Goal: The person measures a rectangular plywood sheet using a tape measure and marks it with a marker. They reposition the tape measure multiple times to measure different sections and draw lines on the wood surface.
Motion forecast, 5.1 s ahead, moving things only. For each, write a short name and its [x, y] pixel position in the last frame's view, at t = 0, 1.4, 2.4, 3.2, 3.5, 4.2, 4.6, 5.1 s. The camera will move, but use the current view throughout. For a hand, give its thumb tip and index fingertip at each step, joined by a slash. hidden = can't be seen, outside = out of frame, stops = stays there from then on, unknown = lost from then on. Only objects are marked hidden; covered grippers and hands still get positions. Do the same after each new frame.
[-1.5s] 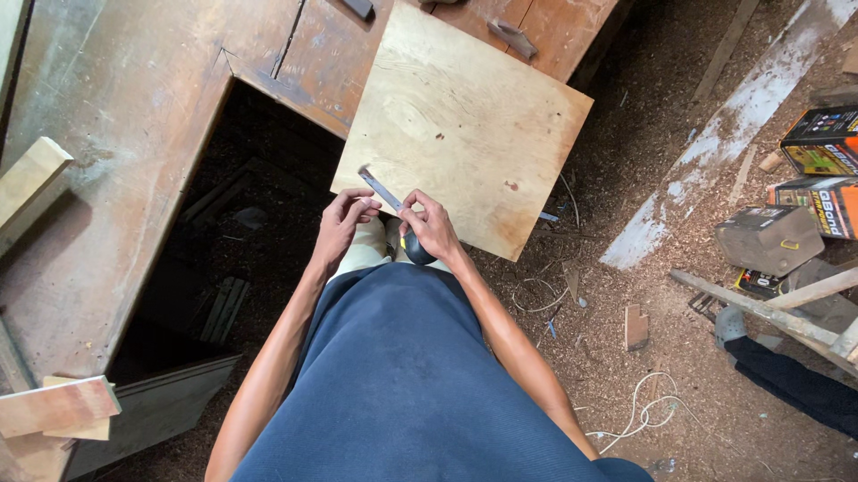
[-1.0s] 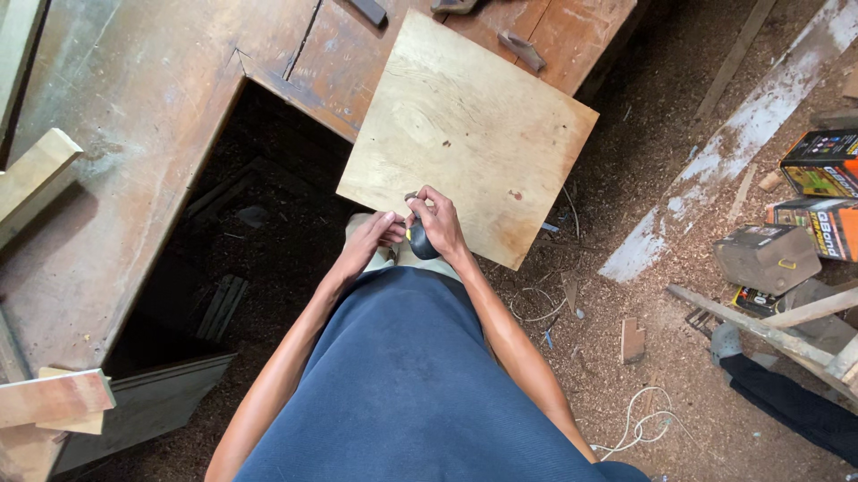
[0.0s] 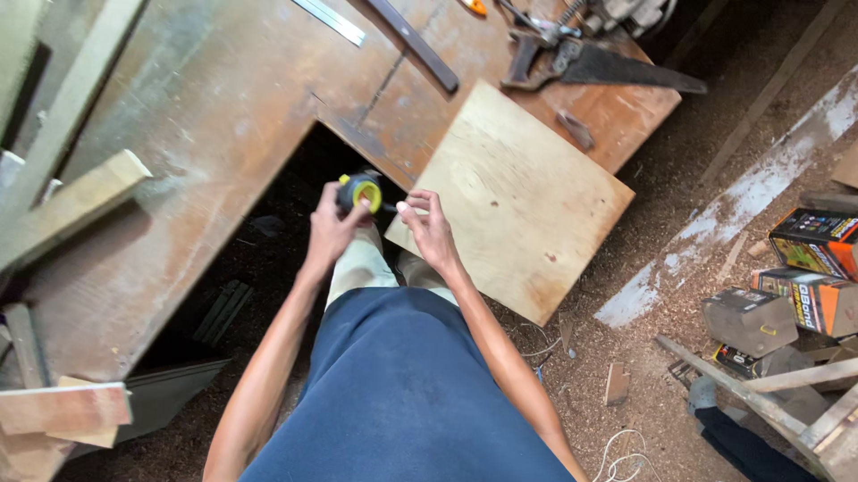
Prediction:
rectangular plywood sheet: [509, 201] [498, 218] [509, 241] [518, 245] [512, 242] [520, 187] stops
black and yellow tape measure: [359, 195] [232, 95] stops
steel ruler: [326, 16] [326, 16] [326, 16] [326, 16] [326, 16] [326, 16] [326, 16] outside
left hand: [365, 201]/[353, 190] [379, 242]/[373, 235] [399, 247]/[397, 243] [400, 241]/[394, 239] [388, 231]/[382, 229] [316, 39]/[311, 76] [327, 21]/[324, 53] [335, 21]/[325, 39]
right hand: [404, 208]/[414, 195] [413, 234]/[426, 230] [527, 333]/[539, 338] [527, 332]/[540, 339] [519, 325]/[549, 333] [423, 97]/[429, 97] [416, 12]/[422, 11] outside

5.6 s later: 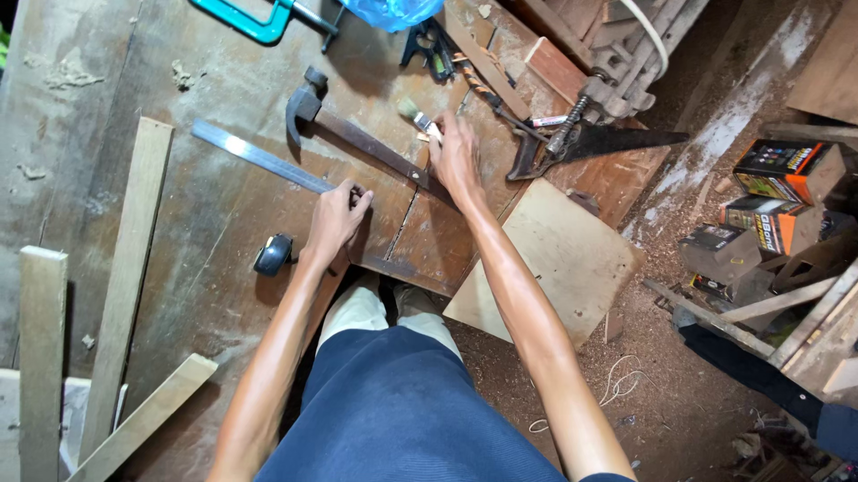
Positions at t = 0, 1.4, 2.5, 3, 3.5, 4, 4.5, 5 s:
white marker with red label: [550, 120] [531, 130] [386, 243] [383, 241] [430, 225] [426, 231] [426, 235] [433, 220]
left hand: [369, 193]/[360, 195] [423, 227]/[416, 222] [376, 235]/[383, 235] [354, 220]/[371, 222] [381, 249]/[389, 250] [369, 232]/[377, 241] [379, 236]/[375, 236] [344, 229]/[322, 223]
right hand: [437, 136]/[441, 119] [522, 141]/[525, 138] [384, 257]/[397, 255] [383, 256]/[393, 259] [458, 221]/[427, 224] [447, 233]/[428, 228] [440, 240]/[427, 235] [428, 225]/[407, 236]

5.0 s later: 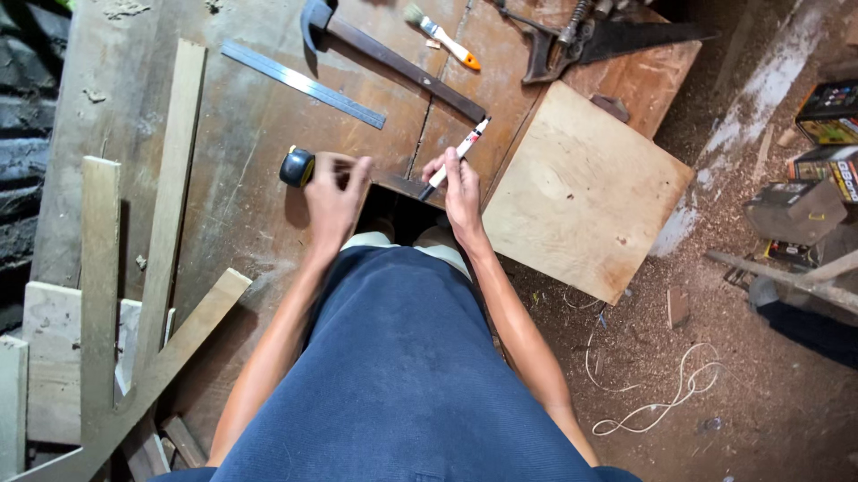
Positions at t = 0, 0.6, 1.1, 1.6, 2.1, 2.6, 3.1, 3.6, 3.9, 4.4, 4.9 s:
black and yellow tape measure: [298, 167] [416, 195] [487, 246] [560, 269] [684, 269] [674, 257] [733, 286] [732, 280] [737, 279] [749, 254] [738, 254]
white marker with red label: [457, 155] [424, 173] [471, 216] [537, 236] [655, 256] [628, 236] [678, 278] [677, 273] [678, 272] [673, 263] [680, 244]
left hand: [366, 164]/[346, 162] [406, 204]/[385, 183] [439, 219]/[441, 215] [462, 217]/[463, 221] [485, 181]/[472, 180] [489, 178]/[479, 173] [486, 176]/[476, 177] [490, 180]/[478, 177] [498, 187]/[479, 176] stops
right hand: [449, 155]/[430, 170] [397, 189]/[410, 196] [436, 247]/[461, 229] [500, 261]/[519, 245] [609, 250]/[635, 243] [583, 241]/[609, 240] [634, 271]/[655, 277] [635, 269]/[655, 272] [637, 272]/[657, 272] [650, 257]/[652, 262] [642, 248]/[658, 250]

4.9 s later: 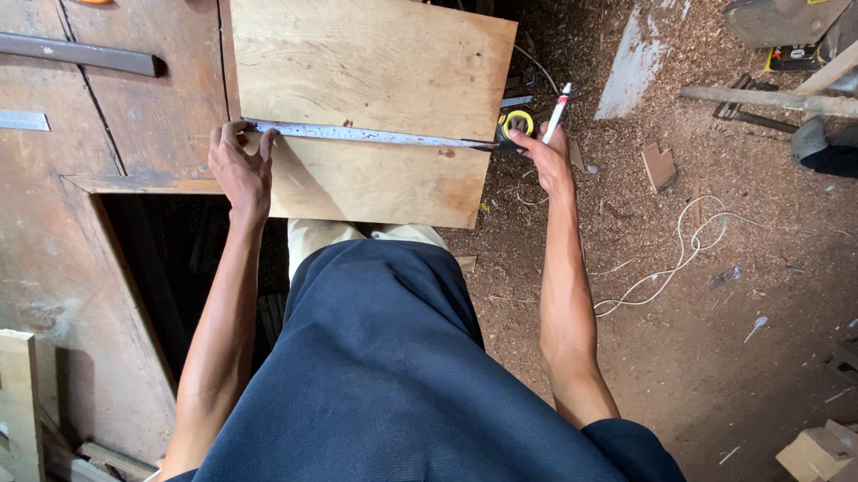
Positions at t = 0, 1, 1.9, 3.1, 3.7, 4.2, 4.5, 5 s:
black and yellow tape measure: [516, 127] [515, 155] [497, 159] [516, 169] [517, 165] [517, 162] [520, 155] [520, 155]
white marker with red label: [556, 114] [548, 143] [534, 150] [547, 158] [547, 153] [432, 168] [360, 159] [379, 153]
left hand: [274, 133]/[246, 130] [275, 133]/[236, 123] [276, 144]/[240, 137] [277, 137]/[240, 133] [281, 140]/[242, 127] [289, 161]/[283, 131] [293, 167]/[287, 129] [290, 163]/[286, 120]
right hand: [512, 136]/[538, 130] [500, 159]/[530, 146] [483, 166]/[517, 160] [500, 175]/[533, 170] [501, 167]/[535, 164] [430, 183]/[436, 162] [377, 178]/[380, 145] [393, 169]/[399, 133]

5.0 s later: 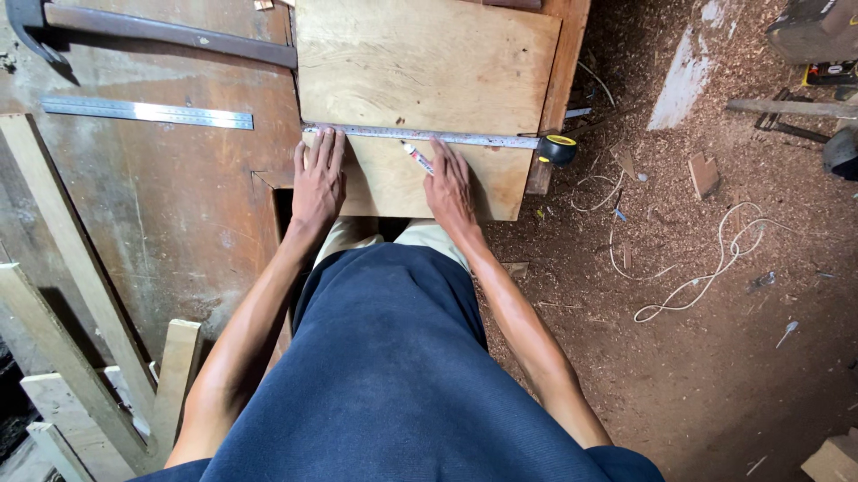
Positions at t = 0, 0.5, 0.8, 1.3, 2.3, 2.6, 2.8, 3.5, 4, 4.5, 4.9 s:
black and yellow tape measure: [558, 150] [560, 155] [556, 153] [563, 155] [567, 150] [567, 149] [566, 151] [578, 133] [611, 107] [568, 138] [562, 141]
white marker with red label: [420, 158] [543, 159] [589, 138] [595, 144] [596, 143] [595, 145] [595, 147] [608, 124] [649, 107] [598, 127] [592, 125]
left hand: [339, 171]/[336, 131] [335, 162]/[338, 138] [329, 151]/[327, 140] [317, 138]/[309, 129] [321, 129]/[313, 122] [323, 126]/[314, 117] [321, 127]/[309, 117] [315, 111]/[304, 104] [331, 84]/[321, 79] [316, 111]/[307, 108] [320, 116]/[308, 111]
right hand: [433, 172]/[438, 138] [508, 163]/[546, 150] [537, 151]/[581, 146] [543, 152]/[579, 153] [544, 147]/[577, 153] [544, 147]/[578, 149] [544, 148]/[578, 149] [556, 128]/[589, 130] [586, 110]/[622, 108] [546, 133]/[582, 137] [540, 139]/[579, 138]

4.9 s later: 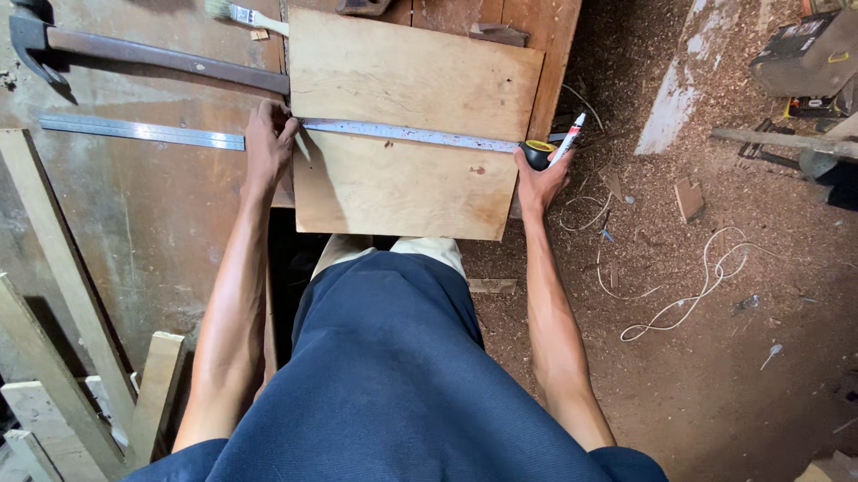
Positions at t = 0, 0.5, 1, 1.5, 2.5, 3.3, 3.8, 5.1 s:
white marker with red label: [567, 139] [572, 140] [564, 148] [582, 135] [433, 157] [421, 151] [478, 142] [572, 136]
left hand: [295, 119]/[284, 114] [301, 125]/[289, 119] [302, 127]/[303, 123] [303, 136]/[304, 125] [323, 168]/[326, 120] [341, 177]/[343, 129] [352, 174]/[349, 126] [294, 113]/[284, 107]
right hand: [516, 151]/[555, 152] [518, 152]/[557, 151] [515, 160]/[557, 156] [528, 150]/[568, 148] [441, 171]/[449, 140] [433, 165]/[437, 139] [460, 154]/[490, 128] [518, 148]/[557, 148]

